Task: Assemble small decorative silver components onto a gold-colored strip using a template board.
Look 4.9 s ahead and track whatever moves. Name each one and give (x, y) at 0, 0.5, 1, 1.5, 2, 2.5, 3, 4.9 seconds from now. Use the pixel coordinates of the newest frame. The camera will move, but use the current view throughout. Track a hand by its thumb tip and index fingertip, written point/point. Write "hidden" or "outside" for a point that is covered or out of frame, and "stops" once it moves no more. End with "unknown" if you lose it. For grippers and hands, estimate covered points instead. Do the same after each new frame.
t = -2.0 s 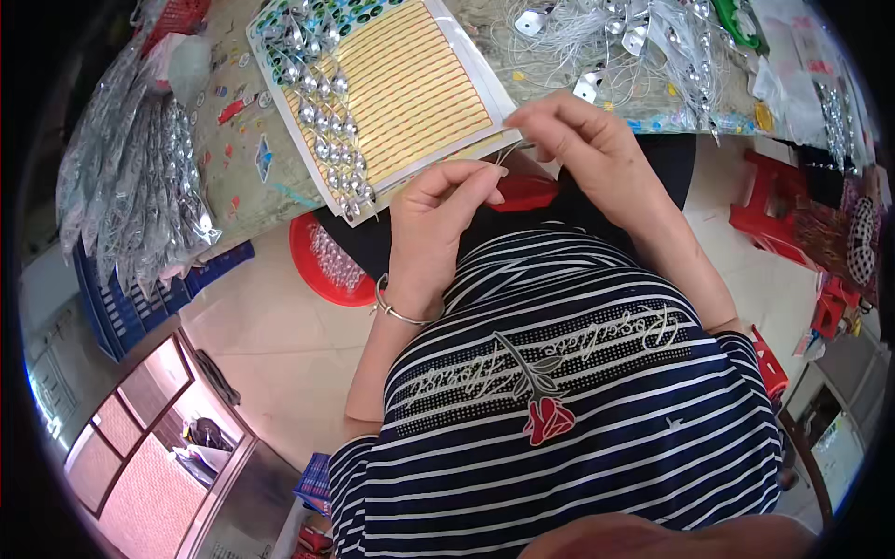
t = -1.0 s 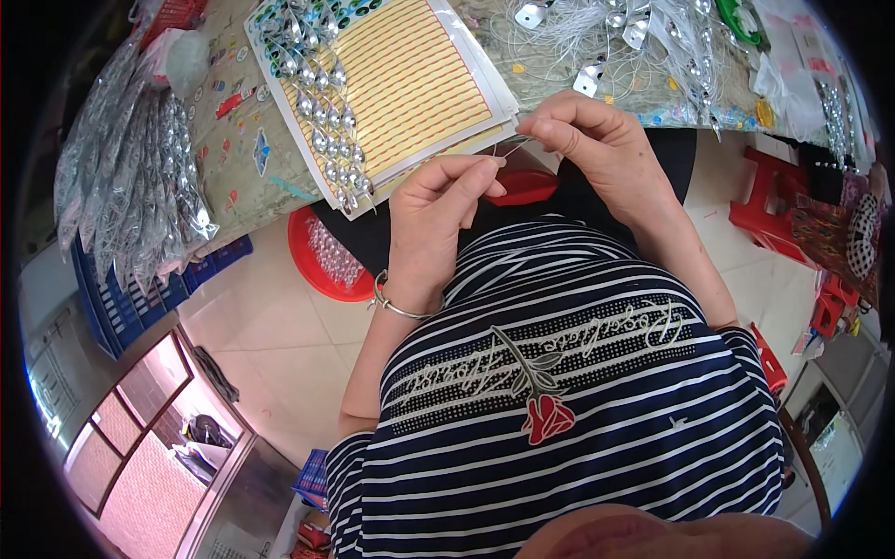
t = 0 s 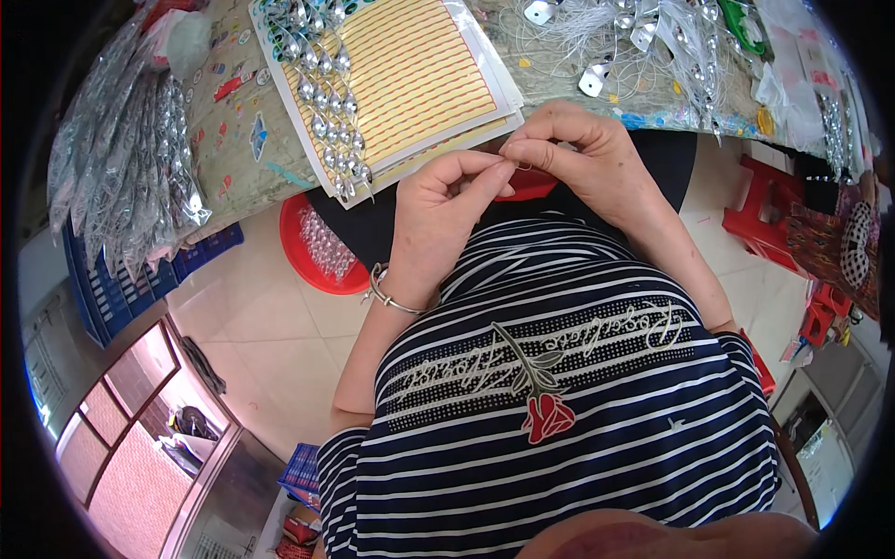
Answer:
thin white string: (516, 162) (518, 153) (515, 146) (515, 156) (514, 158) (516, 170) (513, 167) (485, 150)
left hand: (502, 173)/(506, 167) (505, 166)/(513, 153) (501, 161)/(510, 158) (503, 171)/(508, 165) (506, 176)/(513, 170) (506, 177)/(513, 176) (504, 176)/(513, 179) (485, 165)/(496, 167)
right hand: (519, 154)/(509, 147) (529, 137)/(515, 138) (553, 120)/(523, 134) (534, 153)/(524, 154) (529, 151)/(518, 158) (527, 168)/(511, 155) (528, 159)/(519, 160) (511, 189)/(503, 176)

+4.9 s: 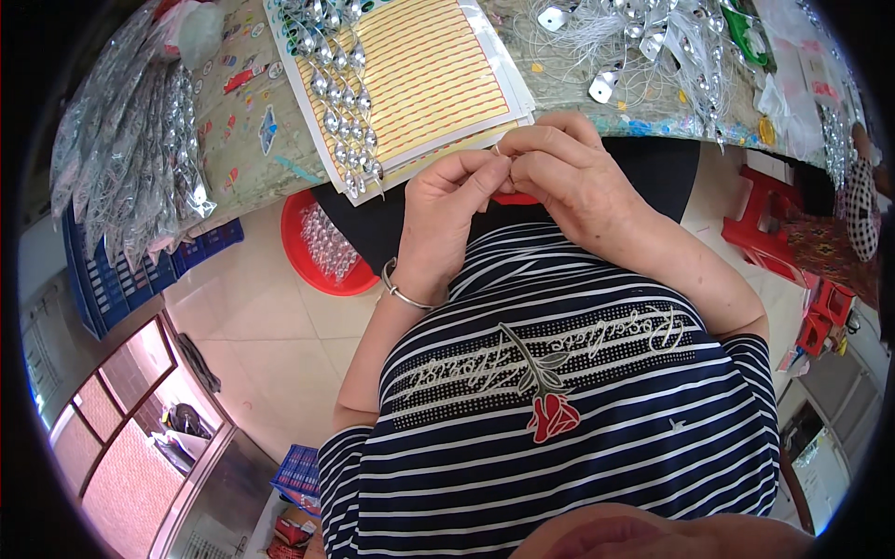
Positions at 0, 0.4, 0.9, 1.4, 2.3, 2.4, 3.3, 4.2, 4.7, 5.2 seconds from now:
thin white string: (499, 150) (508, 148) (514, 158) (509, 153) (509, 159) (510, 159) (513, 160) (514, 158) (515, 157) (525, 151)
left hand: (498, 165)/(508, 167) (499, 162)/(509, 164) (506, 170)/(513, 173) (505, 169)/(510, 170) (504, 178)/(505, 173) (503, 175)/(508, 171) (509, 178)/(511, 174) (512, 170)/(515, 168) (512, 184)/(518, 181) (491, 209)/(503, 196)
right hand: (523, 189)/(516, 176) (532, 176)/(530, 169) (530, 152)/(532, 152) (539, 139)/(525, 132) (528, 168)/(530, 155) (527, 166)/(531, 155) (529, 169)/(531, 165) (523, 162)/(518, 162) (524, 138)/(526, 151) (563, 56)/(564, 73)

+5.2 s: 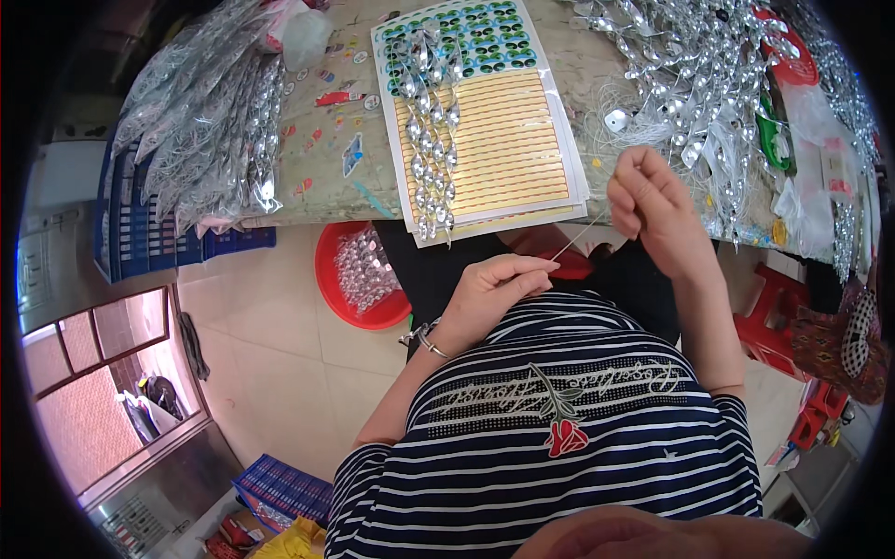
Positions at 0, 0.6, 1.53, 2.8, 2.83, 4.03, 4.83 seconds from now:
twisted silver strip: (415, 334) (484, 234) (389, 124) (389, 161) stops
twisted silver strip: hidden hidden (631, 30) (652, 159) (651, 162) (523, 190) (569, 201)
left hand: (540, 277)/(551, 269) (461, 282)/(462, 258) (407, 133)/(389, 109) (512, 174)/(501, 123) (496, 163)/(487, 117) (538, 209)/(531, 171) (576, 221)/(579, 191)
right hand: (624, 164)/(622, 178) (617, 156)/(608, 163) (637, 82)/(639, 60) (789, 190)/(763, 172) (775, 197)/(748, 182) (609, 160)/(612, 156) (627, 210)/(624, 210)

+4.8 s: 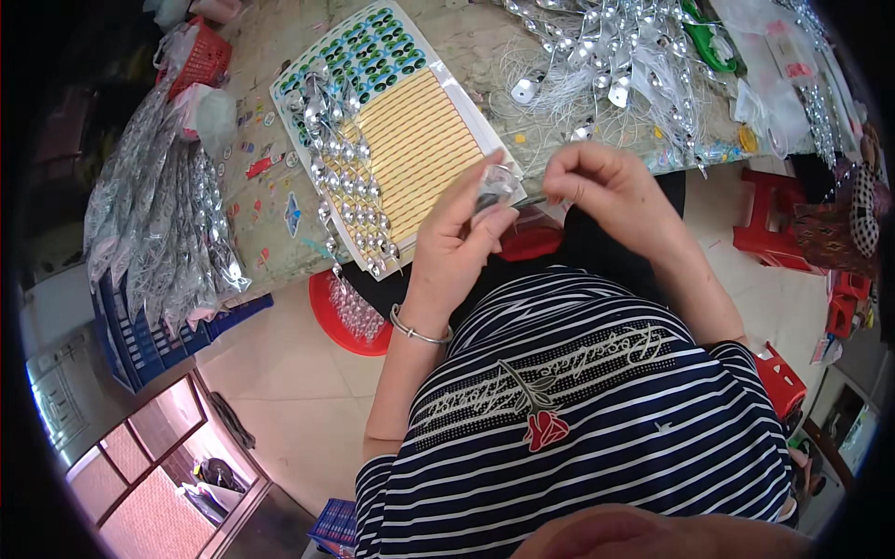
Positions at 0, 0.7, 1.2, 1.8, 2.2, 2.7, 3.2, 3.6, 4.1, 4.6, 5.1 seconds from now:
twisted silver strip: (492, 193) (462, 212) (472, 206) (480, 205) (487, 202) (490, 209) (487, 208) (491, 209) stops
thin white string: (531, 198) (530, 204) (519, 229) (512, 214) (515, 206) (511, 218) (517, 219) (518, 218) (512, 224) stops
left hand: (506, 211)/(500, 178) (483, 224)/(491, 219) (488, 226)/(492, 223) (490, 223)/(503, 230) (484, 224)/(488, 195) (488, 235)/(485, 197) (489, 235)/(484, 196) (492, 235)/(492, 201) (490, 235)/(494, 205) stops
right hand: (554, 181)/(552, 182) (568, 193)/(568, 199) (547, 236)/(535, 209) (538, 212)/(533, 215) (539, 203)/(536, 204) (537, 228)/(537, 231) (543, 235)/(544, 239) (542, 230)/(543, 234) (537, 239)/(537, 242) stops

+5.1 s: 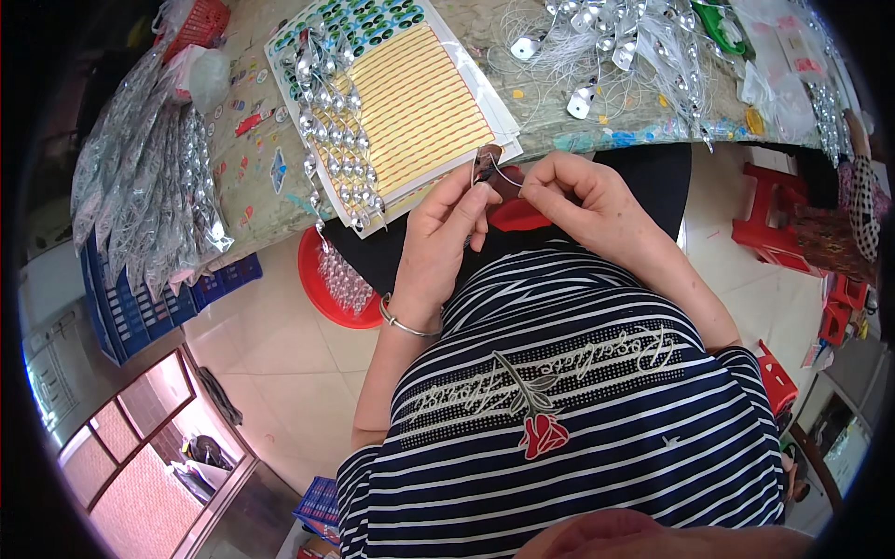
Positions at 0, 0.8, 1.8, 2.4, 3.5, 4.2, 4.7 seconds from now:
twisted silver strip: (485, 165) (491, 165) hidden hidden hidden (392, 391) hidden
thin white string: (506, 177) (512, 175) (517, 201) hidden (530, 219) (516, 260) (523, 240)
left hand: (480, 187)/(490, 164) (486, 187)/(496, 169) (513, 226)/(521, 187) (505, 222)/(511, 213) (481, 255)/(483, 250) (522, 287)/(537, 275) (506, 258)/(516, 250)
right hand: (531, 194)/(532, 199) (535, 195)/(537, 199) (535, 180)/(530, 181) (503, 202)/(503, 204) (571, 195)/(569, 191) (539, 265)/(546, 260) (552, 238)/(551, 231)

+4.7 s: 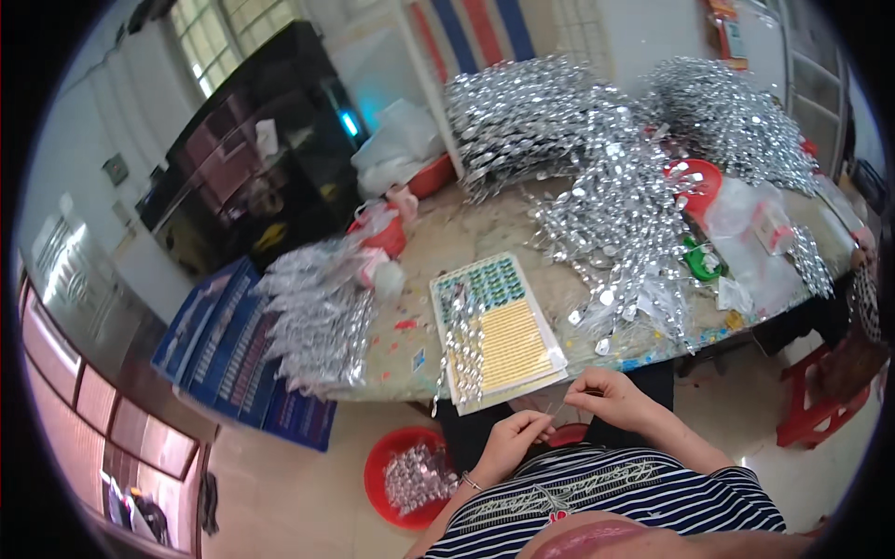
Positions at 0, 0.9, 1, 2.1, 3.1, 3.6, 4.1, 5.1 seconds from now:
thin white string: (557, 409) hidden hidden (560, 368) (552, 360) (561, 366) (561, 369) (563, 379)
left hand: (546, 422)/(553, 422) (546, 397)/(554, 400) (546, 395)/(555, 399) (554, 375)/(562, 378) (546, 367)/(553, 368) (554, 371)/(560, 373) (555, 375)/(559, 376) (556, 383)/(559, 384)
right hand: (571, 403)/(572, 402) (569, 374)/(571, 379) (572, 372)/(574, 379) (564, 360)/(561, 363) (568, 352)/(562, 358) (568, 360)/(566, 364) (567, 365)/(566, 367) (570, 373)/(570, 368)

